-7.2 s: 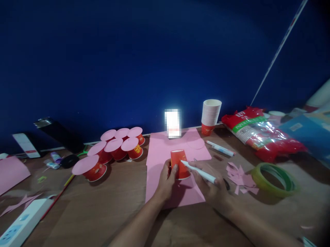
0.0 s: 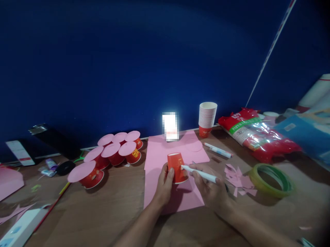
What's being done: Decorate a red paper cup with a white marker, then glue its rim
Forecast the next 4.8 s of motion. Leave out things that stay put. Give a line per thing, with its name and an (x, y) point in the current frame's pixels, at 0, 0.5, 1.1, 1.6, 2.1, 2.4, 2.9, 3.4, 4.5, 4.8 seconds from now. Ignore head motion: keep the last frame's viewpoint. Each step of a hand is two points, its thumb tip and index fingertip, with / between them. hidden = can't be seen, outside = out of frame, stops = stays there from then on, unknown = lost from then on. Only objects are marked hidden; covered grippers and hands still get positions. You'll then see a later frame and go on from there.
red paper cup with gold pattern: (177, 168) (171, 163) (170, 163) (170, 161) stops
white marker: (199, 174) (201, 171) (195, 173) (193, 177) (191, 179) (193, 175) (194, 168) (191, 169) (187, 170) (187, 171)
left hand: (173, 167)/(177, 164) (163, 163)/(171, 161) (164, 163)/(170, 161) (161, 163)/(170, 158) (176, 170)/(171, 160) stops
right hand: (195, 173)/(191, 170) (197, 172)/(192, 162) (191, 177)/(185, 164) (190, 183)/(182, 168) (190, 185)/(181, 172) (191, 180)/(183, 168) (191, 172)/(186, 162) (188, 173)/(183, 162) (181, 181)/(181, 162) (182, 180)/(181, 162)

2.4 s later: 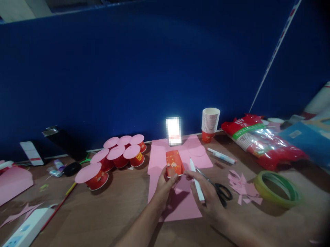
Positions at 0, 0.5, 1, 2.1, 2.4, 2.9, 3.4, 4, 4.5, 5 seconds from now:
white marker: (196, 180) (197, 173) (195, 174) (191, 175) stops
right hand: (194, 185)/(187, 173) (194, 177)/(189, 166) (191, 177)/(186, 167) (184, 186)/(184, 166) stops

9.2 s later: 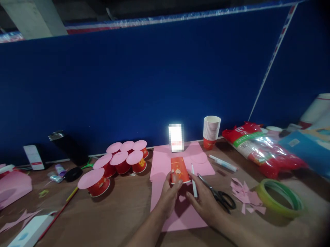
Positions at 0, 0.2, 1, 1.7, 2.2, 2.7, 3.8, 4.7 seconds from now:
white marker: (194, 181) (193, 181) (196, 182) (195, 183) (195, 184) (203, 185) (205, 196) (201, 196)
left hand: (182, 180)/(179, 172) (181, 179)/(179, 172) (180, 179)/(177, 172) (169, 171)/(181, 172) (169, 171)/(180, 172) (162, 170)/(175, 171) (167, 171)/(176, 172) (169, 172)/(176, 174)
right hand: (189, 192)/(187, 174) (189, 192)/(187, 174) (190, 195)/(189, 174) (189, 195)/(187, 175) (188, 197)/(186, 176) (198, 190)/(195, 175) (200, 198)/(193, 190) (197, 198)/(189, 189)

